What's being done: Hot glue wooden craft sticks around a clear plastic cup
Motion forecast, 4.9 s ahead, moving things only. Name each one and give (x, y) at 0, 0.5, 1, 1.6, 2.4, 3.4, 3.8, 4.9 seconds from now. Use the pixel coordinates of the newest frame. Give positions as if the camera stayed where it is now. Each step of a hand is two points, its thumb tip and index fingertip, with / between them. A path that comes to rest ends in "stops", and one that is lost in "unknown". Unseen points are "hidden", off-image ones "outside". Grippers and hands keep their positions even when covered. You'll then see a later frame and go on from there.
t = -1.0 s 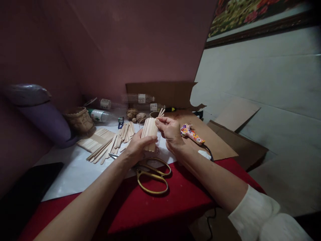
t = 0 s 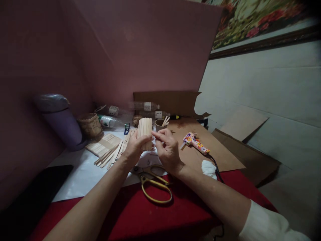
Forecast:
clear plastic cup with glued craft sticks: (145, 134) (142, 133) (142, 134) (141, 134) (142, 133) (143, 131) (151, 137) (153, 137)
left hand: (154, 135)/(149, 131) (148, 132)/(147, 132) (149, 133)/(146, 132) (148, 133)/(145, 132) (149, 133)/(145, 132) (152, 132)/(145, 129) (160, 141)/(154, 131) (162, 142)/(156, 131)
right hand: (158, 139)/(148, 132) (157, 143)/(147, 140) (156, 145)/(145, 141) (155, 145)/(144, 142) (155, 145)/(144, 141) (161, 140)/(152, 137) (155, 132)/(157, 138) (156, 132)/(156, 140)

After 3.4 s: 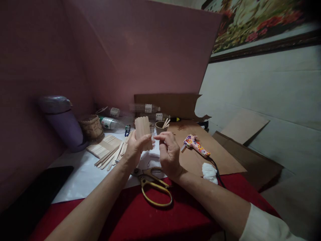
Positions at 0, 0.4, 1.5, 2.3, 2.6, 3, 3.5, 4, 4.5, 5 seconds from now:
clear plastic cup with glued craft sticks: (143, 133) (152, 139) (154, 139) (141, 132) (142, 131) (148, 136) (156, 143) (155, 143) (157, 144) (159, 144)
left hand: (153, 134)/(146, 131) (161, 143)/(155, 133) (162, 144)/(157, 133) (145, 132)/(145, 131) (143, 129)/(145, 128) (154, 139)/(147, 131) (161, 149)/(152, 134) (159, 149)/(150, 132) (161, 149)/(155, 134) (163, 150)/(156, 134)
right hand: (162, 142)/(153, 139) (155, 134)/(158, 140) (156, 134)/(157, 142) (154, 141)/(151, 138) (156, 140)/(151, 138) (173, 128)/(167, 131) (176, 125)/(170, 128) (175, 126)/(168, 130) stops

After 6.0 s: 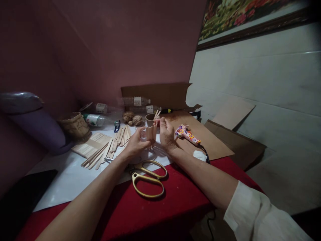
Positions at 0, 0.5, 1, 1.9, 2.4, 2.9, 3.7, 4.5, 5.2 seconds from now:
clear plastic cup with glued craft sticks: (149, 136) (147, 136) (144, 132) (138, 130) (138, 132) (139, 132) (138, 132) (136, 134) (131, 130)
left hand: (155, 141)/(149, 131) (153, 141)/(149, 130) (148, 136)/(148, 128) (136, 127)/(142, 127) (139, 127)/(149, 128) (141, 128)/(148, 126) (144, 130)/(145, 128) (132, 125)/(142, 124) (134, 123)/(135, 125)
right hand: (163, 116)/(154, 122) (147, 132)/(140, 124) (153, 120)/(150, 116) (146, 125)/(144, 128) (147, 126)/(146, 129) (147, 127)/(149, 128) (147, 127)/(145, 124) (141, 134)/(140, 121) (136, 142)/(137, 121)

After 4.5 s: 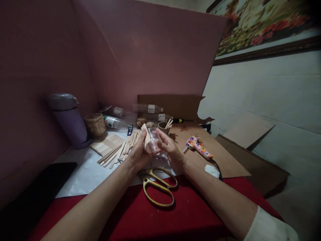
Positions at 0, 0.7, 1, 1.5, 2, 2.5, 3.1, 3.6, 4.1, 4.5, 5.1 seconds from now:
clear plastic cup with glued craft sticks: (150, 139) (146, 134) (146, 132) (146, 131) (148, 132) (151, 135) (158, 144) (157, 144) (155, 140) stops
left hand: (147, 129)/(157, 130) (151, 128)/(150, 130) unknown
right hand: (156, 140)/(154, 127) (151, 147)/(152, 127) (149, 148)/(152, 127) (150, 149)/(152, 129) (152, 148)/(155, 127) (162, 141)/(158, 127) (162, 131)/(163, 134) (161, 135)/(163, 141) (160, 132)/(161, 137) (163, 133)/(162, 137) (163, 133)/(163, 138)

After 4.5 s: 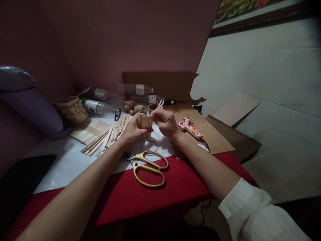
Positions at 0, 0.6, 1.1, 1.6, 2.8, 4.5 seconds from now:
left hand: (152, 130)/(146, 120) (152, 131)/(146, 119) (152, 130)/(147, 119) (151, 130)/(146, 119) (146, 126)/(140, 116) (145, 124)/(138, 116)
right hand: (152, 117)/(151, 121) (152, 116)/(151, 121) (151, 116)/(151, 121) (151, 117)/(151, 122) (155, 113)/(149, 113) (138, 135)/(142, 117)

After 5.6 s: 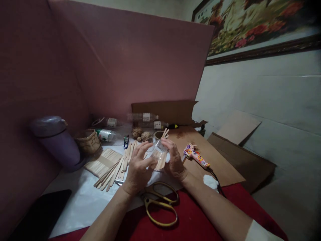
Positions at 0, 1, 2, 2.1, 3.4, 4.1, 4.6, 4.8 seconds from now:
small woven basket: (88, 143) (88, 143) (89, 145) (89, 144) (92, 139) (124, 124) (132, 125) (132, 127)
left hand: (154, 159)/(156, 164) (154, 162)/(158, 162) (97, 136)/(97, 135) (96, 136)/(96, 135) (99, 135)/(102, 136) (123, 130)/(126, 128) (128, 135)/(131, 134) (131, 136)/(135, 136)
right hand: (160, 156)/(161, 143) (156, 162)/(158, 145) (154, 166)/(155, 147) (154, 166)/(155, 147) (155, 166)/(155, 148) (156, 167)/(155, 148) (155, 164)/(155, 147) (155, 164)/(155, 147)

